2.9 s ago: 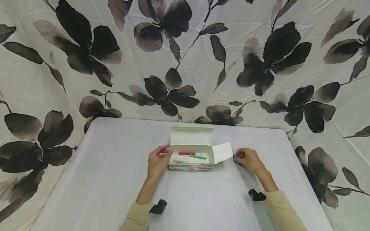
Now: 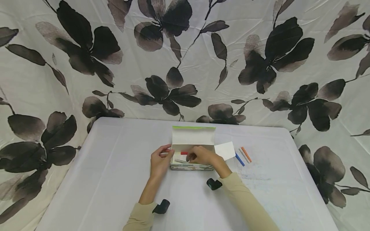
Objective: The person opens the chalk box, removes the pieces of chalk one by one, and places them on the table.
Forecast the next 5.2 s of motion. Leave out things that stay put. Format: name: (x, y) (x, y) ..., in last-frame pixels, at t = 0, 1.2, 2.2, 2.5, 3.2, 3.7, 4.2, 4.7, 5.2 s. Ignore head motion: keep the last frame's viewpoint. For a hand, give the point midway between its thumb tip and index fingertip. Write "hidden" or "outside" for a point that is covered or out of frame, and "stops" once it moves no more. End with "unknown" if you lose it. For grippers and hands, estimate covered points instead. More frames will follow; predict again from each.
off-white chalk stick: (182, 161) (196, 152) (227, 135) (237, 135) (252, 148) (251, 154) stops
right hand: (184, 161) (196, 154) (223, 139) (233, 139) (246, 151) (246, 157) (248, 158) (244, 147) (232, 139)

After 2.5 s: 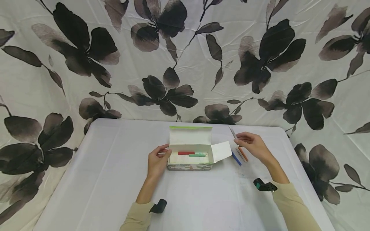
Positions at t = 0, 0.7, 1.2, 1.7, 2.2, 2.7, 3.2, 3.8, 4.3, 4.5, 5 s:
off-white chalk stick: (233, 133) (248, 146) (247, 152) stops
right hand: (230, 138) (243, 150) (243, 156) (244, 156) (241, 145) (228, 138) (210, 144) (196, 153) (191, 159) stops

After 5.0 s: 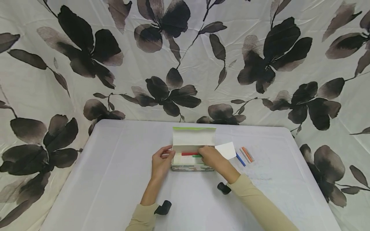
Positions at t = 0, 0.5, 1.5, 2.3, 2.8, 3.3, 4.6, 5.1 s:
green chalk stick: (197, 156) (195, 156) (202, 158) (214, 140) (228, 136) (241, 138) (254, 153) (253, 156)
right hand: (196, 156) (195, 156) (197, 158) (209, 143) (224, 138) (236, 140) (248, 155) (249, 151)

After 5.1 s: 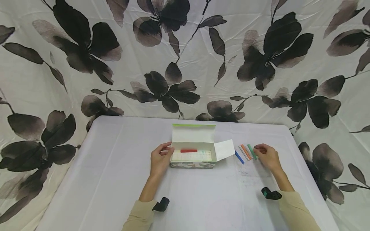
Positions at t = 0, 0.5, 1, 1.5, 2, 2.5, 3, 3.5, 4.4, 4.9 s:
pale yellow chalk stick: hidden hidden hidden hidden hidden hidden hidden (191, 158) (200, 151) (215, 147)
right hand: (248, 147) (244, 138) (233, 133) (215, 134) (200, 145) (191, 155) (190, 159) (191, 159) (194, 149) (205, 144)

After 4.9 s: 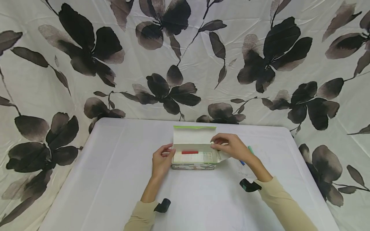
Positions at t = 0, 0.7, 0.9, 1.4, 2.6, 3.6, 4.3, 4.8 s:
pale yellow chalk stick: (214, 148) (235, 157) (239, 162) (241, 170) stops
right hand: (205, 144) (228, 151) (233, 155) (235, 163) (238, 152) (210, 143) (192, 155) (191, 160)

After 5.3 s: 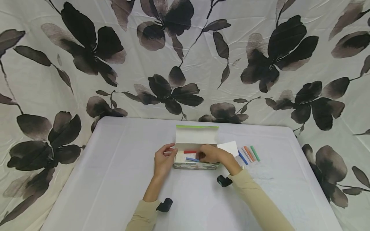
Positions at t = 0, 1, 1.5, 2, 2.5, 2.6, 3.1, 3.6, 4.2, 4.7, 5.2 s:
light blue chalk stick: (193, 160) (213, 146) (229, 144) (246, 147) (254, 159) (254, 161) (252, 170) (251, 173) stops
right hand: (193, 160) (209, 151) (224, 150) (240, 153) (248, 162) (248, 164) (248, 174) (247, 172) (243, 154) (236, 139) (218, 138)

